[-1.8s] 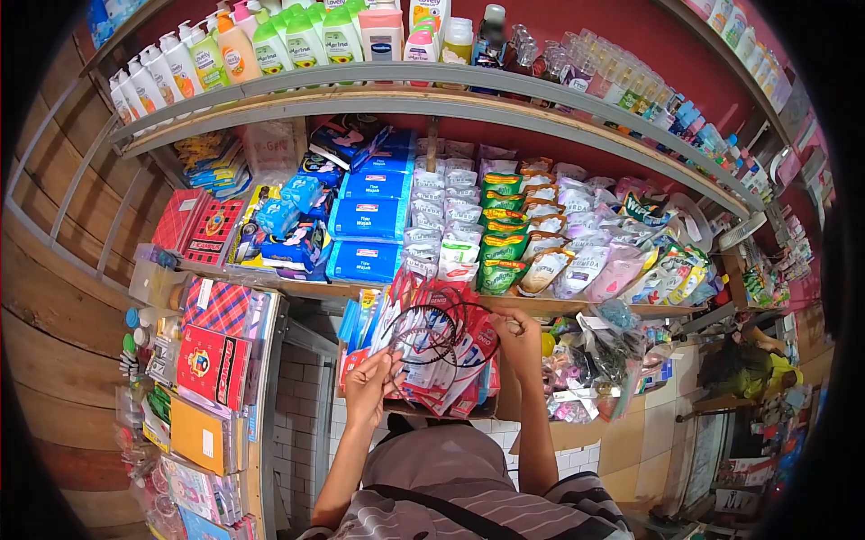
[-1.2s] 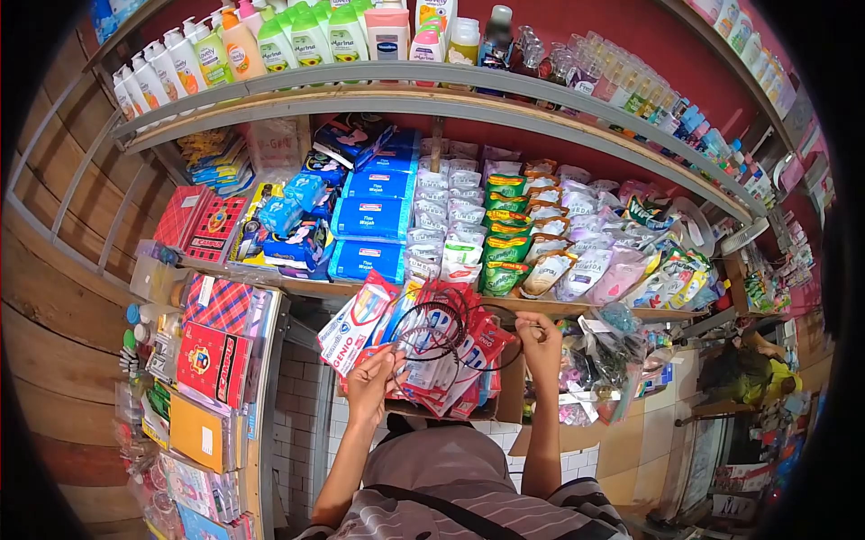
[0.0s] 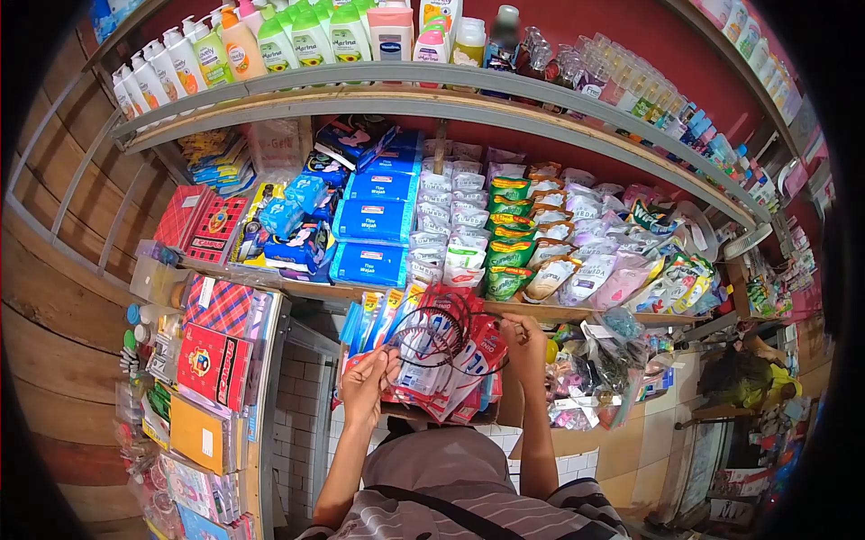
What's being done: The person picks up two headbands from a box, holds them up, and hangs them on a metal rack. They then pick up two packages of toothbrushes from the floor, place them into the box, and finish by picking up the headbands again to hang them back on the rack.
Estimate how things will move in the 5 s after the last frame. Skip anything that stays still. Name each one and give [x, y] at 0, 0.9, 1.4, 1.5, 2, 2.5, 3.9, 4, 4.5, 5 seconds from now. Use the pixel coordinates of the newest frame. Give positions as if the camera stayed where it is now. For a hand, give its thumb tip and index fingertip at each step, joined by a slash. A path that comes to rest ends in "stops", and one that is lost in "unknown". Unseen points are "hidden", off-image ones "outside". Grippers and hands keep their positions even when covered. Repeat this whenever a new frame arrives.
brown toothed headband: [418, 348] [420, 349] [416, 351] [417, 352] [414, 356] [394, 384] outside outside outside outside
thin black headband: [476, 344] [470, 351] [476, 350] [477, 350] [486, 348] [475, 365] outside outside outside outside
left hand: [383, 356]/[385, 348] [384, 356]/[388, 348] [382, 358]/[385, 351] [382, 359]/[385, 352] [380, 363]/[381, 355] [357, 400]/[359, 387] outside outside outside outside
right hand: [506, 324]/[507, 318] [495, 329]/[495, 324] [505, 329]/[503, 325] [506, 328]/[503, 325] [520, 324]/[516, 321] [504, 333]/[500, 331] outside outside outside unknown

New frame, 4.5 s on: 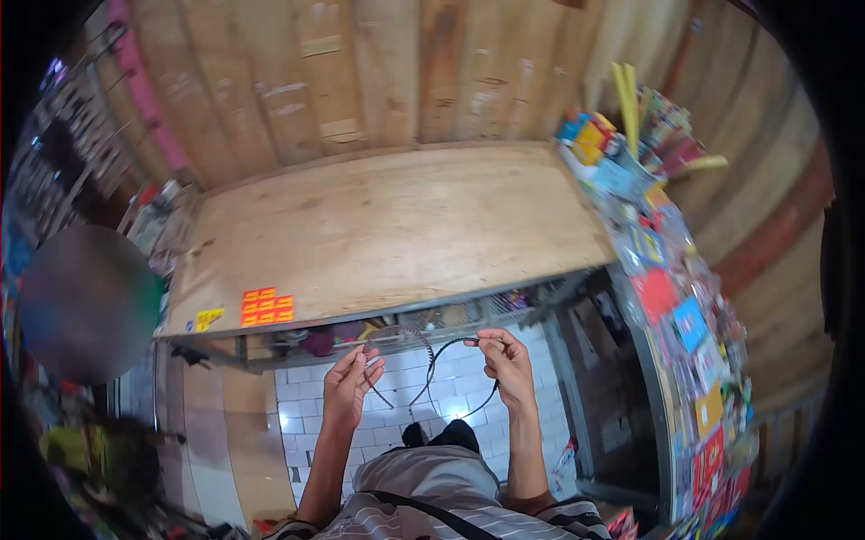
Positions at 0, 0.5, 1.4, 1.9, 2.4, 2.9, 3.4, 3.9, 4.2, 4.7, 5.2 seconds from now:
brown toothed headband: [400, 359] [246, 311] [116, 245] [95, 181] [82, 120] [82, 82] [86, 90] [83, 91] [90, 87] [94, 86] [78, 82]
thin black headband: [462, 375] [287, 293] [132, 238] [115, 172] [106, 102] [97, 49] [104, 32] [106, 31] [109, 32] stops
left hand: [358, 357]/[365, 347] [232, 331]/[236, 323] [116, 259]/[120, 254] [104, 186]/[111, 180] [93, 122]/[98, 116] [89, 70]/[88, 66] [98, 56]/[92, 54] [99, 55]/[92, 53] [104, 53]/[98, 52] [105, 57]/[103, 53] [89, 53]/[96, 47]
right hand: [484, 343]/[478, 336] [297, 260]/[292, 259] [142, 216]/[140, 213] [119, 150]/[120, 148] [108, 103]/[111, 90] [97, 50]/[99, 41] [109, 30]/[109, 23] [112, 27]/[113, 19] [114, 32]/[113, 21] [111, 45]/[119, 28] [108, 52]/[103, 57]

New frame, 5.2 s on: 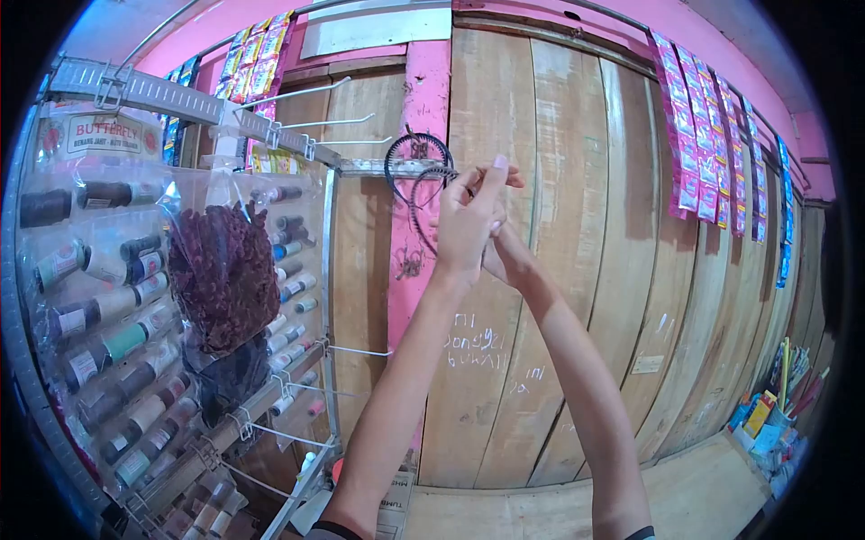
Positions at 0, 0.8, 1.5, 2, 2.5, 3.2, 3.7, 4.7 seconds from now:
brown toothed headband: [443, 208] [453, 176] [429, 137] [416, 162] [414, 165] [454, 184] hidden hidden
left hand: [492, 162]/[507, 170] [403, 179]/[404, 172] [419, 168]/[395, 149] [416, 187]/[393, 156] [406, 189]/[385, 161] [525, 380]/[520, 359] outside unknown
right hand: [476, 205]/[450, 202] [489, 170]/[482, 159] [460, 131]/[464, 110] [438, 178]/[458, 148] [438, 189]/[460, 165] [569, 518]/[568, 510] unknown

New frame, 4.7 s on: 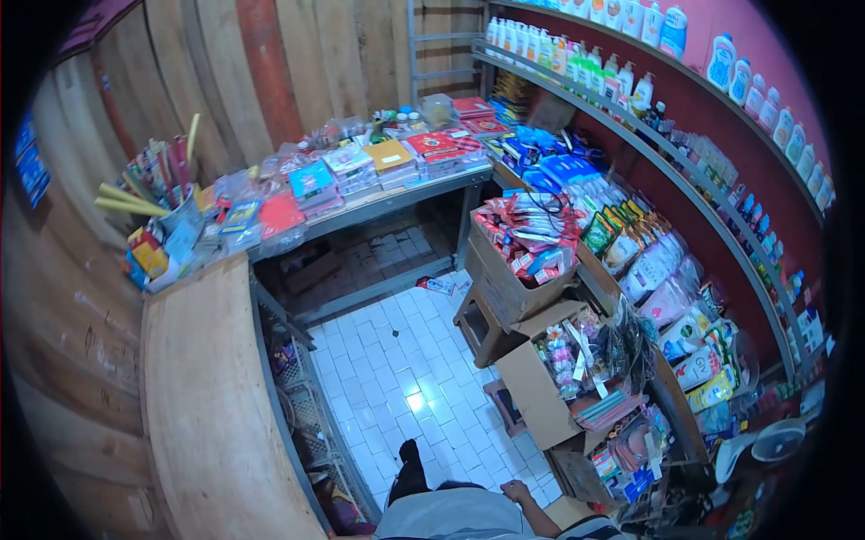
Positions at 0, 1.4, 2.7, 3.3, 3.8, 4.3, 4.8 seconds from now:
red and white Genio toothbrush pack: [435, 285] [435, 285] [438, 286] [443, 280] [433, 259] stops
red and white Genio toothbrush pack: hidden [465, 279] [465, 279] [465, 279] [465, 279] [468, 292] [455, 295]
left hand: [380, 507]/[377, 516] [372, 304]/[370, 308] [425, 268]/[425, 265] [427, 268]/[425, 265] [432, 261]/[431, 252] stops
right hand: [497, 487]/[502, 489] [428, 312]/[427, 315] [440, 297]/[443, 285] [440, 289]/[441, 287] [440, 278]/[437, 273] [451, 295]/[460, 291] [443, 294]/[442, 290]

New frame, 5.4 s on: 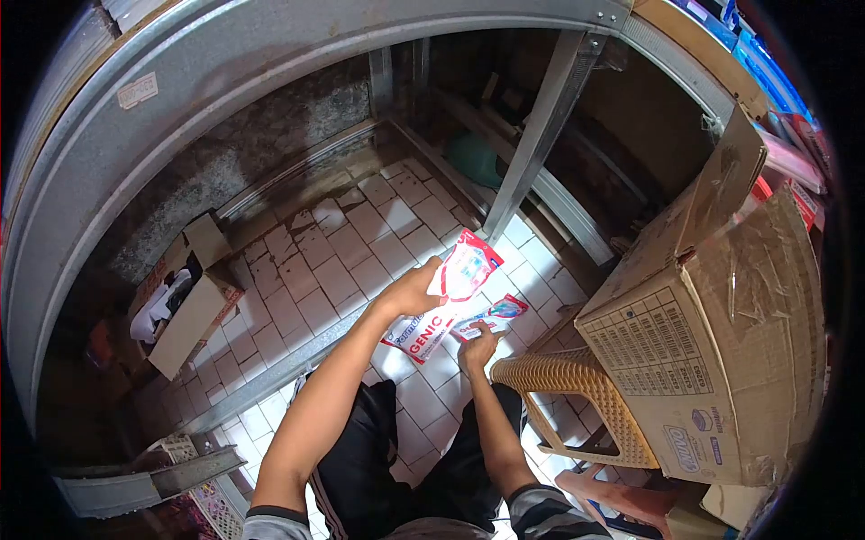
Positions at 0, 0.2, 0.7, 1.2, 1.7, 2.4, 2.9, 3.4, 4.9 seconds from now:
left hand: [443, 303]/[443, 266] [441, 298]/[439, 266] [439, 286]/[435, 256] unknown
right hand: [479, 337]/[477, 325] [477, 334]/[474, 319] [467, 351]/[496, 322] unknown

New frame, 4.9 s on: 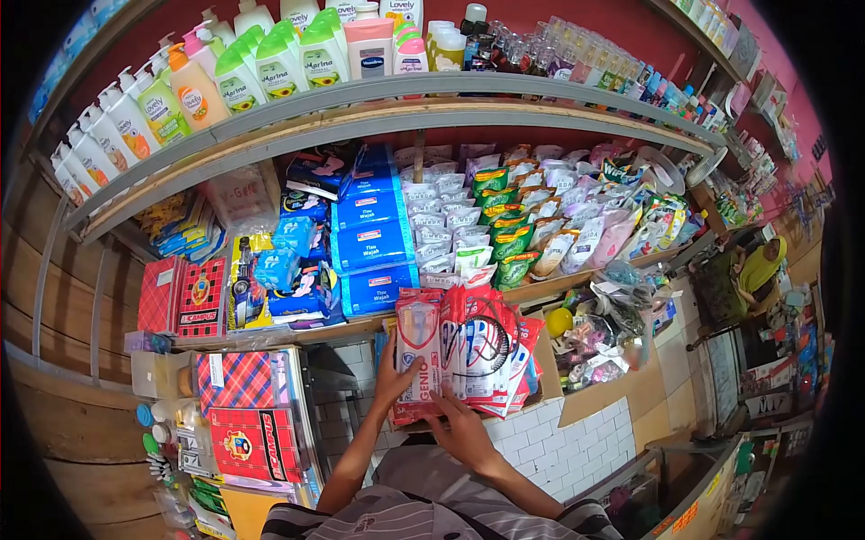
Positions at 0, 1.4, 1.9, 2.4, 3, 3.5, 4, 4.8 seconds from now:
black toothed headband: [480, 346] [480, 346] [480, 346] [480, 345] [486, 351] [501, 387] [515, 386] [511, 390]
left hand: [422, 359]/[395, 328] [413, 483]/[410, 490] [450, 492]/[451, 501] [464, 487]/[465, 496] [439, 415]/[430, 426] [480, 391]/[468, 377] [492, 409]/[483, 392] [487, 412]/[476, 395]
right hand: [432, 417]/[435, 394] [526, 344]/[526, 342] [534, 362]/[531, 359] [512, 351]/[509, 362] [519, 354]/[516, 363] [532, 378]/[536, 381] [547, 361]/[546, 368] [518, 311]/[519, 305]

